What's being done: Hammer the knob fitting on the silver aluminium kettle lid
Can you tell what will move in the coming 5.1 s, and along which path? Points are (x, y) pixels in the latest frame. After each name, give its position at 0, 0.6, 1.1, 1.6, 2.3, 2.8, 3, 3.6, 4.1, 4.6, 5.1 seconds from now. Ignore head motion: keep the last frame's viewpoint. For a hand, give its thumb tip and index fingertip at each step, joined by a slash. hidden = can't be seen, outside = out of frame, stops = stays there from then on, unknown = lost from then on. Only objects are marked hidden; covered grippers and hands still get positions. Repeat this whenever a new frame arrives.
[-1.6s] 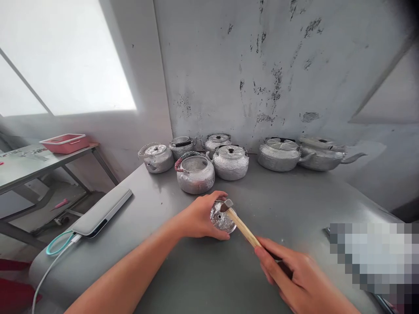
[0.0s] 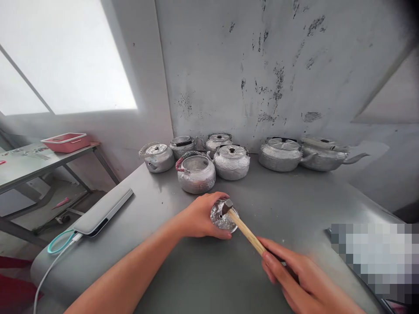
wooden-handled hammer: (258, 246) (254, 247) (255, 246) (255, 246) (253, 248) (264, 242) (279, 233) (282, 232) (269, 237) (264, 239) (264, 239)
right hand: (259, 253)/(264, 275) (258, 258)/(259, 270) (259, 259)/(261, 273) (258, 256)/(259, 273) (256, 259)/(263, 280) (262, 246)/(266, 271) (282, 230)/(267, 240) (283, 224)/(265, 225) (270, 236)/(260, 244) (264, 243)/(273, 267) (264, 240)/(272, 265)

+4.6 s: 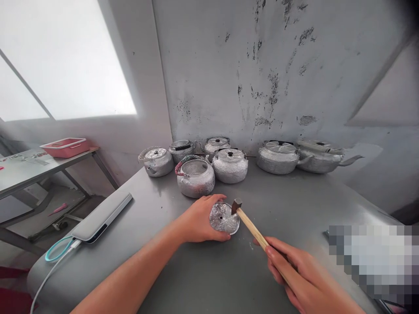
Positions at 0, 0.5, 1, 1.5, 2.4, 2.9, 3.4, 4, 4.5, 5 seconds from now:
wooden-handled hammer: (263, 242) (263, 242) (264, 243) (261, 244) (262, 246) (265, 240) (264, 240) (284, 227) (277, 234) (261, 240)
silver aluminium kettle lid: (224, 219) (226, 220) (225, 221) (225, 221) (225, 221) (225, 221) (226, 221) (226, 220) (230, 226) (228, 225)
left hand: (231, 240)/(228, 199) (236, 240)/(228, 200) (233, 242)/(228, 200) (233, 241)/(229, 201) (233, 241)/(228, 200) (233, 242)/(228, 199) (233, 242)/(229, 199) (236, 244)/(229, 199) (239, 234)/(229, 204) (248, 271)/(244, 234)
right hand: (263, 246)/(272, 271) (263, 244)/(271, 269) (262, 249)/(267, 267) (260, 252)/(264, 274) (263, 246)/(270, 272) (263, 240)/(257, 255) (259, 240)/(259, 258) (281, 226)/(270, 231) (270, 220)/(257, 221) (255, 237)/(253, 256)

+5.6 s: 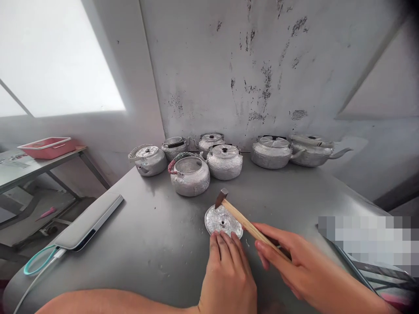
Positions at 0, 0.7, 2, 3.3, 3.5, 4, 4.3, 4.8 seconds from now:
wooden-handled hammer: (257, 234) (249, 238) (253, 230) (249, 240) (252, 235) (252, 234) (249, 239) (251, 231)
left hand: (279, 302)/(240, 237) (241, 258)/(230, 228) (231, 247)/(228, 230) (231, 248)/(228, 231) stops
right hand: (251, 239)/(242, 238) (249, 243)/(250, 262) (253, 240)/(258, 265) (254, 240)/(259, 268) (257, 238)/(261, 267) (260, 243)/(269, 277) (258, 248)/(263, 274) (256, 245)/(240, 219)

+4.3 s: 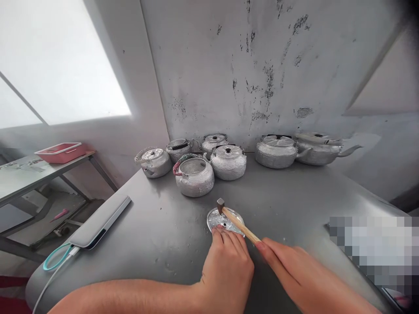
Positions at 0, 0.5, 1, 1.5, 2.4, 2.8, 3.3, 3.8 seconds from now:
wooden-handled hammer: (253, 239) (255, 231) (251, 232) (253, 234) (259, 231) (270, 215) (275, 220) (273, 220)
right hand: (262, 247)/(269, 274) (260, 245)/(244, 219) (259, 251)/(241, 226) (262, 249)/(243, 224) (265, 242)/(267, 252) (263, 213)/(277, 234) (270, 207)/(292, 238) (270, 208)/(287, 237)

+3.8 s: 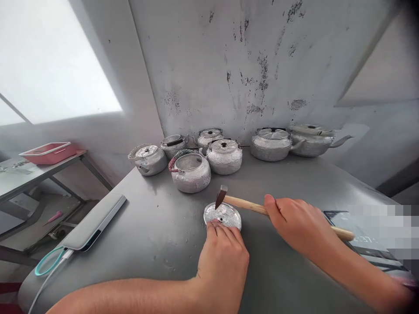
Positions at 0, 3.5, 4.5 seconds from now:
wooden-handled hammer: (270, 211) (273, 217) (265, 236)
silver aluminium kettle lid: (223, 219) (225, 227) (225, 226)
left hand: (229, 244)/(224, 227) (243, 259)/(242, 235) (250, 260)/(240, 237)
right hand: (267, 200)/(284, 227) (269, 204)/(288, 231) (281, 252)/(277, 252)

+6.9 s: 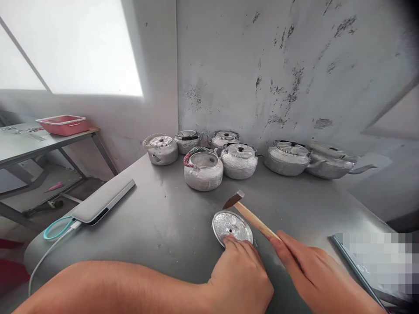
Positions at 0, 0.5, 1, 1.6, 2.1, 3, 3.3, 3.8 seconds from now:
wooden-handled hammer: (270, 235) (266, 238) (286, 212) (289, 221) (290, 221) (265, 243) stops
silver aluminium kettle lid: (232, 229) (231, 229) (231, 230) (235, 225) (239, 211) (221, 207) stops
left hand: (255, 270)/(249, 245) (255, 270)/(249, 246) (247, 278)/(240, 262) (243, 251)/(229, 214) (241, 217)/(240, 190) (220, 192)/(224, 192) (221, 198)/(222, 197) (222, 197)/(216, 202)
right hand: (271, 244)/(274, 266) (272, 245)/(278, 267) (284, 219)/(288, 235) (287, 223)/(299, 246) (293, 225)/(294, 248) (272, 255)/(281, 282) (273, 252)/(279, 280) (273, 252)/(277, 281)

